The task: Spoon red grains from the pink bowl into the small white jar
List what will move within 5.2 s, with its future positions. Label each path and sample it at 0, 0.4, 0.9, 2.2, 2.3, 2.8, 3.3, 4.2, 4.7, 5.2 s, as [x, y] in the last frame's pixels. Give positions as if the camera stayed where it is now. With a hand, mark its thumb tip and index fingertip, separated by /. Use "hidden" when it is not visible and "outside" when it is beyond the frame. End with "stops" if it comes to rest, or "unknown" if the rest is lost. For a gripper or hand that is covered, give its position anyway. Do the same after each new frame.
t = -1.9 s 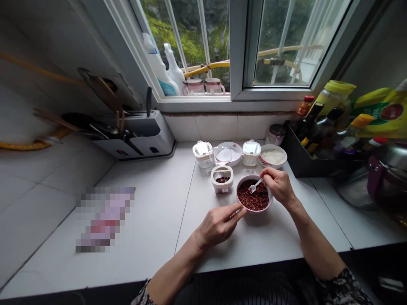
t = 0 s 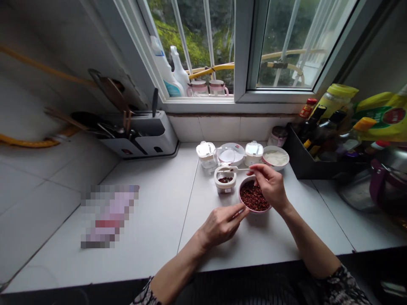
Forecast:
small white plastic spoon: [238, 169] [251, 177] [253, 185] [253, 179] [250, 177] [231, 178] [253, 186] [253, 186] [254, 186] [252, 180]
right hand: [254, 171]/[249, 169] [264, 174]/[257, 175] [262, 179]/[256, 182] [264, 173]/[261, 173] [261, 171]/[259, 172] [247, 185]/[235, 182] [262, 178]/[257, 182] [263, 178]/[258, 180] [263, 178]/[259, 180] [263, 173]/[260, 174]

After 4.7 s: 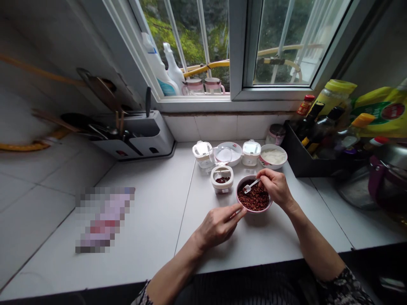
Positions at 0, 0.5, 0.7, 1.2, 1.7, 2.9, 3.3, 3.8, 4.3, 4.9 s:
small white plastic spoon: [251, 186] [249, 179] [241, 172] [236, 175] [252, 190] [252, 189] [250, 182] [228, 178] [250, 188] [251, 187]
right hand: [261, 177]/[256, 180] [260, 172]/[257, 173] [253, 170]/[249, 170] [253, 180]/[243, 178] [259, 179]/[255, 184] [262, 178]/[258, 180] [261, 173]/[257, 174] [243, 182]/[233, 182] [259, 179]/[254, 183] [260, 178]/[255, 182]

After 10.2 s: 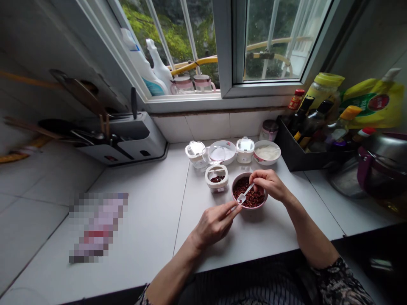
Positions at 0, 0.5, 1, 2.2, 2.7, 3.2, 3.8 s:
small white plastic spoon: [245, 193] [247, 183] [228, 171] [249, 183] [248, 184] [245, 188] [246, 184]
right hand: [254, 182]/[250, 184] [257, 174]/[254, 175] [240, 172]/[232, 171] [257, 174]/[254, 177] [257, 174]/[253, 179] [253, 179]/[249, 183] [256, 174]/[253, 176]

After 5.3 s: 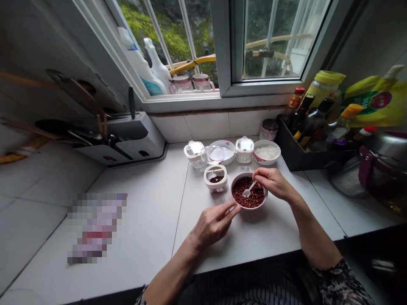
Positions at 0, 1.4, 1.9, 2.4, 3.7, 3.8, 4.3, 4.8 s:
small white plastic spoon: [250, 188] [243, 179] [224, 178] [245, 184] [242, 186] [242, 186] [243, 183] [225, 172]
right hand: [254, 176]/[253, 183] [251, 169]/[250, 171] [236, 183]/[225, 182] [254, 175]/[249, 179] [252, 176]/[249, 180] [252, 176]/[249, 179] [252, 174]/[249, 176] [239, 174]/[231, 172]

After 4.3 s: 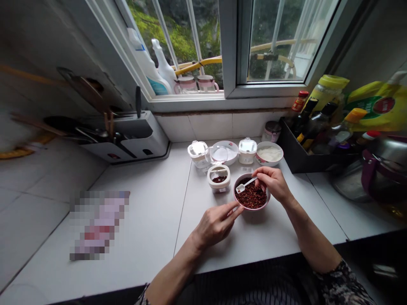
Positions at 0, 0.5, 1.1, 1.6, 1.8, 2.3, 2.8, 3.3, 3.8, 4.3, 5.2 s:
small white plastic spoon: [246, 184] [230, 172] [253, 180] [249, 185] [248, 186] [249, 186] [249, 185] [249, 179] [229, 175] [249, 184] [248, 184]
right hand: [256, 175]/[253, 177] [243, 174]/[235, 172] [261, 172]/[256, 177] [258, 176]/[253, 182] [258, 176]/[253, 181] [258, 176]/[253, 181] [258, 177]/[254, 180] [260, 171]/[256, 172] [242, 179]/[233, 177] [257, 175]/[253, 180] [258, 176]/[253, 179]

